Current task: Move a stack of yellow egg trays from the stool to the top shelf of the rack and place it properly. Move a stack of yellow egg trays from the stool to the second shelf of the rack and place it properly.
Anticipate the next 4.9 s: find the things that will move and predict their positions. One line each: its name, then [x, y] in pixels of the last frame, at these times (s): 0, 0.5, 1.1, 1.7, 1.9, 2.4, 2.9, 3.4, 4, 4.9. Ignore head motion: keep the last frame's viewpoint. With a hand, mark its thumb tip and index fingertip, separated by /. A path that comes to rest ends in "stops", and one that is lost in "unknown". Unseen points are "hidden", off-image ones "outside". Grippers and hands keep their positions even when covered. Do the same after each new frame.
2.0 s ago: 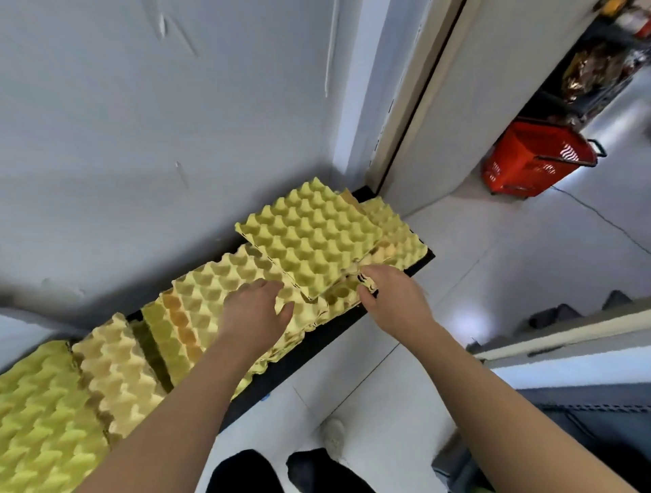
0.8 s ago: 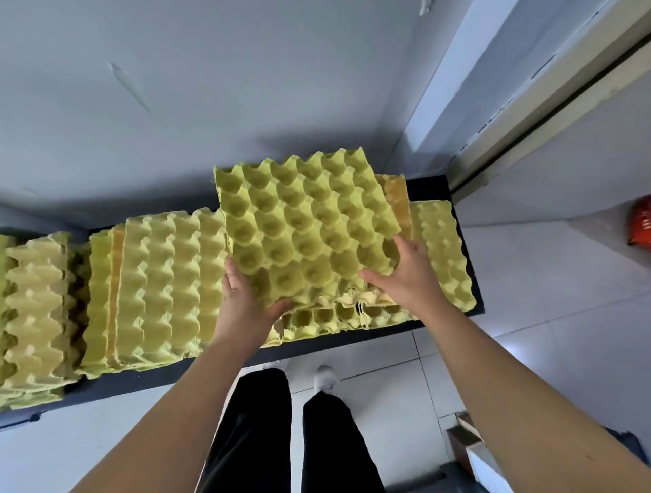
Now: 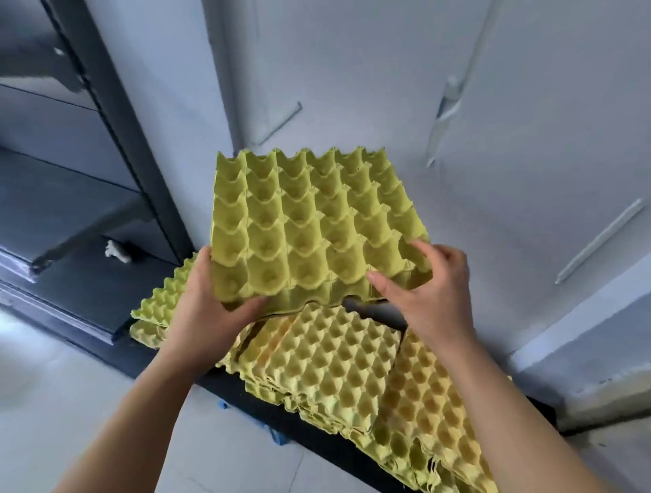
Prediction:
yellow-green egg tray stack: [313, 226] outside outside outside outside outside outside outside outside outside
left hand: [271, 296]/[236, 246] outside outside outside outside outside outside outside outside outside
right hand: [370, 276]/[409, 238] outside/[61, 55] outside outside outside outside outside outside outside outside

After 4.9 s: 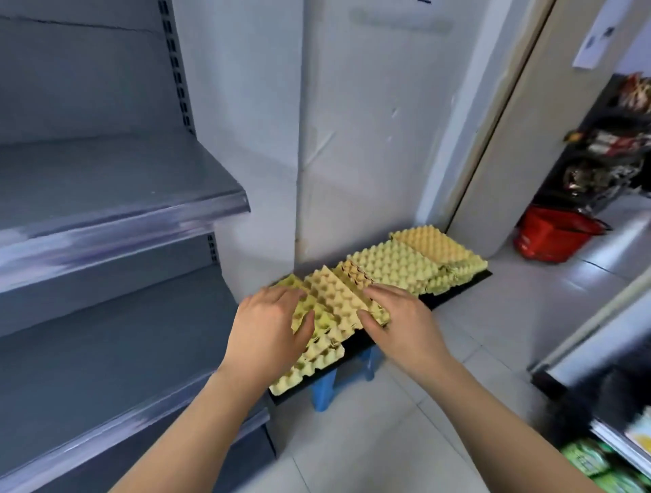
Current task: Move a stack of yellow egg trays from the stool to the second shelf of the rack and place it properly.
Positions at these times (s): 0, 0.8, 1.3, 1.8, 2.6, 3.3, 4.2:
pale yellow egg tray stack: [395, 266] [395, 266] [395, 266] [394, 263] [403, 211] [413, 160] [87, 124]
left hand: [311, 313]/[303, 305] [399, 257]/[392, 252] [400, 278]/[383, 269] [400, 284]/[371, 277] [407, 234]/[382, 226] [424, 213]/[398, 198] [22, 186]/outside
right hand: [361, 316]/[361, 299] [434, 257]/[435, 250] [432, 260]/[431, 253] [423, 270]/[425, 260] [433, 221]/[432, 211] [459, 172]/[431, 153] [183, 150]/[188, 120]

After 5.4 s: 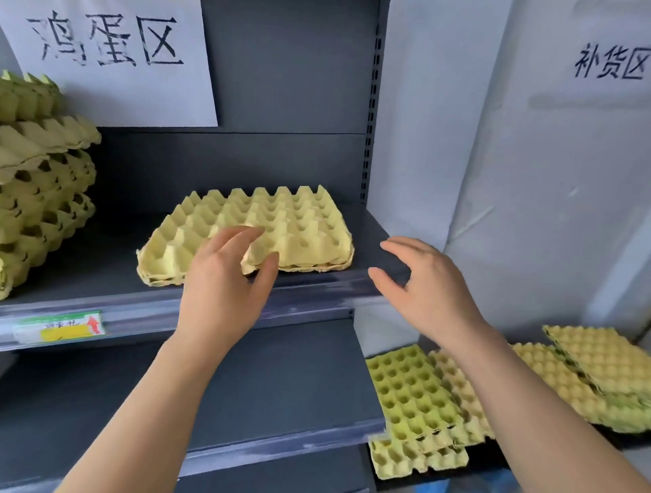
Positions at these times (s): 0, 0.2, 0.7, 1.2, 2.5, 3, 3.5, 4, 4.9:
yellow-green egg tray stack: [409, 391] [409, 391] [409, 391] [409, 391] [414, 384] [448, 363] [526, 296] [452, 191] [283, 195]
left hand: [274, 255]/[264, 230] [378, 288]/[371, 261] [501, 364]/[488, 345] [441, 394]/[426, 379] [408, 415]/[382, 413] [445, 404]/[417, 391] [569, 358]/[498, 327] [499, 283]/[394, 228] [257, 218]/[196, 191]
right hand: [372, 268]/[381, 240] [447, 293]/[453, 272] [551, 361]/[548, 344] [488, 384]/[486, 373] [456, 386]/[452, 372] [506, 374]/[502, 359] [625, 310]/[614, 290] [570, 207]/[568, 179] [366, 192]/[369, 175]

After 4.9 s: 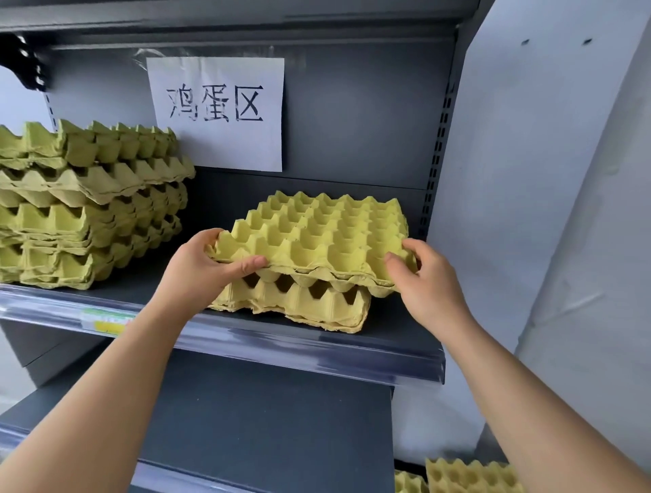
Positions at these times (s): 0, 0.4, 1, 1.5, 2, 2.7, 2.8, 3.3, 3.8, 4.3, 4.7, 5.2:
orange-yellow egg tray stack: outside outside outside outside outside outside outside outside outside outside outside [649, 333]
left hand: [267, 261]/[229, 227] [258, 256]/[223, 231] [266, 251]/[247, 220] [516, 469]/[500, 429] outside outside outside outside outside outside outside/[642, 457] outside/[630, 364]
right hand: [388, 252]/[401, 233] [379, 250]/[396, 239] [384, 265]/[395, 252] outside/[645, 481] outside outside outside outside outside outside outside outside

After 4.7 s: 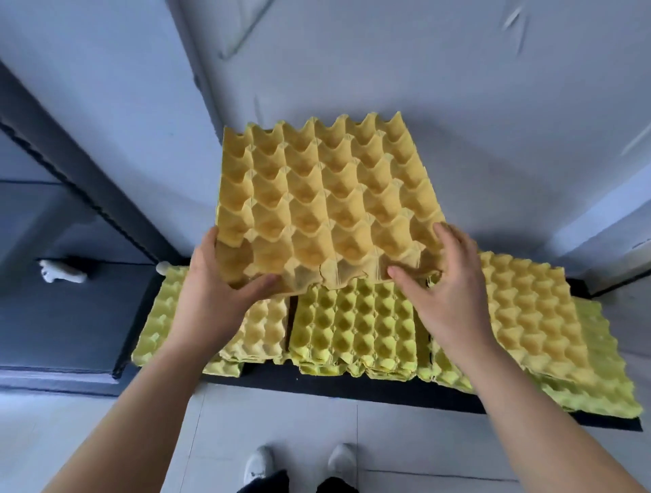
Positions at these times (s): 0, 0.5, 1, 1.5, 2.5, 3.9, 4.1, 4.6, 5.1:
orange-yellow egg tray stack: [325, 205] outside hidden hidden hidden hidden hidden hidden hidden

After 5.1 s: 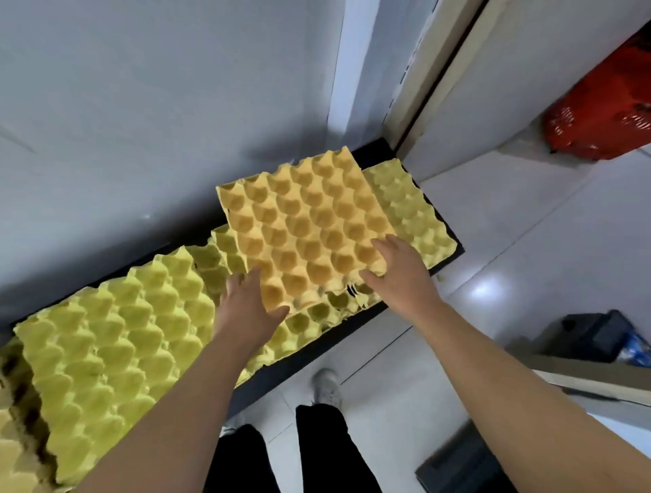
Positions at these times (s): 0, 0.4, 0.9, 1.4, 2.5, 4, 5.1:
orange-yellow egg tray stack: [307, 226] [307, 225] [294, 195] [144, 178] hidden hidden hidden
left hand: [287, 307]/[255, 263] [303, 300]/[240, 261] [269, 265]/[204, 209] [122, 339]/outside unknown
right hand: [361, 267]/[374, 234] [354, 274]/[385, 218] [350, 250]/[390, 185] [289, 248]/[318, 109] unknown

